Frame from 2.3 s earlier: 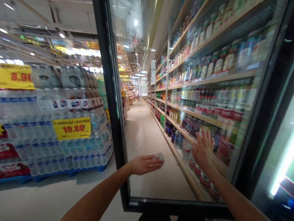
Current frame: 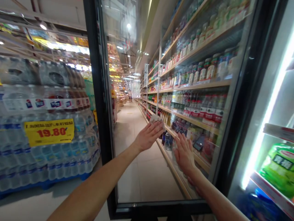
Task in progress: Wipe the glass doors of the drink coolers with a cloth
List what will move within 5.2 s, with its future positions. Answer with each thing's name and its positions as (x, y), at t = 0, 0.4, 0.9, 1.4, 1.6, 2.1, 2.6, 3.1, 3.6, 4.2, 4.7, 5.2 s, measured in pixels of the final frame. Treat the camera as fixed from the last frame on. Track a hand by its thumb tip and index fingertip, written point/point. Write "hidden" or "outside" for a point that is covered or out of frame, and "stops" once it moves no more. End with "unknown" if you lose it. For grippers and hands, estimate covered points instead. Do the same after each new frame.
small white cloth: (156, 121) (165, 127) (170, 135) (164, 139) (194, 138) (206, 143) (200, 146) (184, 152) (171, 158) (207, 139) (199, 131) (186, 133)
left hand: (156, 140)/(164, 135) (161, 141)/(169, 137) (167, 147)/(175, 143) (159, 149)/(160, 137) (157, 152)/(155, 139) (158, 151)/(156, 139) (158, 154)/(157, 142) (152, 166)/(153, 154) (151, 166)/(153, 155) (152, 151)/(150, 139) stops
right hand: (177, 149)/(176, 137) (182, 150)/(181, 138) (186, 151)/(185, 139) (163, 146)/(160, 136) (191, 145)/(191, 135) (195, 150)/(196, 139) (190, 156)/(194, 145) (180, 162)/(180, 151) (176, 167)/(169, 159) (197, 148)/(199, 137) (191, 141)/(194, 130) (189, 141)/(185, 131)

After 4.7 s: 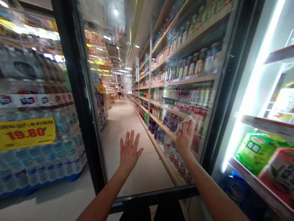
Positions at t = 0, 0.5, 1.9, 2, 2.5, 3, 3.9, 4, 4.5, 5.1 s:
small white cloth: (187, 124) (174, 126) (139, 130) (136, 127) (105, 155) (105, 124) (179, 106) (156, 115) (190, 102) (176, 98)
left hand: (141, 147)/(139, 135) (140, 146)/(139, 135) (118, 157)/(115, 145) (115, 158)/(111, 146) (95, 160)/(89, 147) (99, 145)/(92, 131) (132, 126)/(124, 112) stops
right hand: (179, 134)/(181, 123) (177, 134)/(174, 125) (141, 144)/(134, 139) (138, 142)/(131, 136) (107, 161)/(99, 156) (107, 132)/(97, 126) (171, 116)/(172, 105) (162, 122)/(156, 114) (181, 111)/(181, 100) (174, 108)/(172, 99)

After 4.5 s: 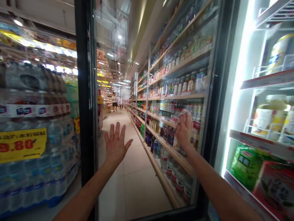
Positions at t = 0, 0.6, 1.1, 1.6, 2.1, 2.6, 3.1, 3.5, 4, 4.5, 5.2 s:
small white cloth: (184, 117) (172, 112) (157, 119) (157, 101) (105, 109) (159, 95) (189, 95) (199, 110) (195, 131) (173, 155) (171, 140)
left hand: (131, 138)/(125, 125) (130, 138)/(124, 125) (127, 136)/(123, 125) (118, 133)/(112, 121) (105, 124)/(97, 109) (126, 103)/(120, 92) (127, 104)/(120, 92) (148, 123)/(147, 109) (157, 150)/(158, 138) (154, 159)/(157, 149) (146, 165)/(148, 154)
right hand: (177, 124)/(177, 115) (170, 121)/(168, 113) (158, 125)/(153, 118) (147, 115)/(147, 105) (106, 122)/(96, 113) (155, 107)/(150, 99) (183, 103)/(182, 95) (192, 120)/(193, 111) (190, 142)/(193, 132) (175, 159)/(170, 151) (167, 154)/(165, 145)

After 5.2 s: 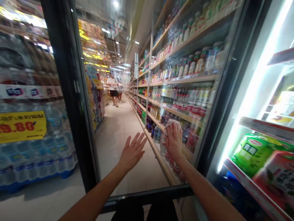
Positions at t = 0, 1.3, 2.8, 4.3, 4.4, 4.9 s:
small white cloth: (172, 126) (186, 134) (187, 129) (140, 130) (113, 132) (105, 120)
left hand: (144, 150)/(147, 140) (138, 151)/(138, 139) (139, 151)/(139, 140) (139, 140)/(145, 132) (121, 136)/(122, 126) (119, 131)/(118, 120)
right hand: (167, 141)/(165, 132) (178, 143)/(180, 133) (178, 136)/(179, 127) (171, 132)/(175, 120) (167, 132)/(171, 122) (167, 133)/(172, 122)

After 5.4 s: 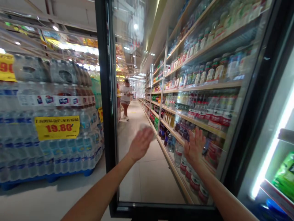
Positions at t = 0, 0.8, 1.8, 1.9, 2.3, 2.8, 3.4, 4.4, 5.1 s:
small white cloth: (147, 132) (160, 122) (180, 114) (189, 124) (204, 115) (230, 107) (229, 109) (158, 91) (140, 107)
left hand: (145, 138)/(151, 130) (156, 129)/(166, 123) (179, 126)/(189, 120) (184, 133)/(194, 130) (201, 126)/(209, 123) (231, 121)/(235, 117) (224, 110)/(229, 107) (160, 105)/(168, 96) (141, 118)/(147, 108)
right hand: (185, 141)/(190, 131) (189, 132)/(193, 122) (203, 127)/(211, 115) (202, 127)/(211, 116) (206, 127)/(215, 116) (221, 129)/(232, 120) (221, 129)/(232, 119) (199, 116)/(207, 104) (173, 116)/(171, 105)

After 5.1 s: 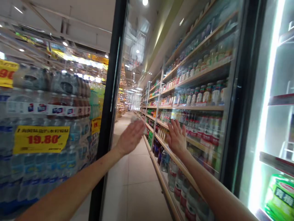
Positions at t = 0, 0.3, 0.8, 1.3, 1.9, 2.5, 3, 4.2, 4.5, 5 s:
small white cloth: (138, 124) (121, 114) (145, 129) (136, 128) (135, 153) (137, 150) (153, 162) (147, 149) (203, 161) (200, 162)
left hand: (139, 135)/(145, 126) (130, 126)/(128, 114) (141, 135)/(150, 130) (136, 138)/(144, 131) (131, 167)/(140, 162) (135, 166)/(143, 161) (145, 175)/(155, 172) (145, 169)/(143, 152) (147, 168)/(144, 152) (146, 166)/(144, 152)
right hand: (168, 134)/(167, 124) (169, 134)/(167, 124) (168, 134)/(167, 123) (169, 134)/(167, 123) (169, 134)/(168, 123) (169, 147)/(166, 136) (173, 154)/(169, 142) (143, 161)/(142, 151) (193, 166)/(198, 156) (190, 170)/(194, 159)

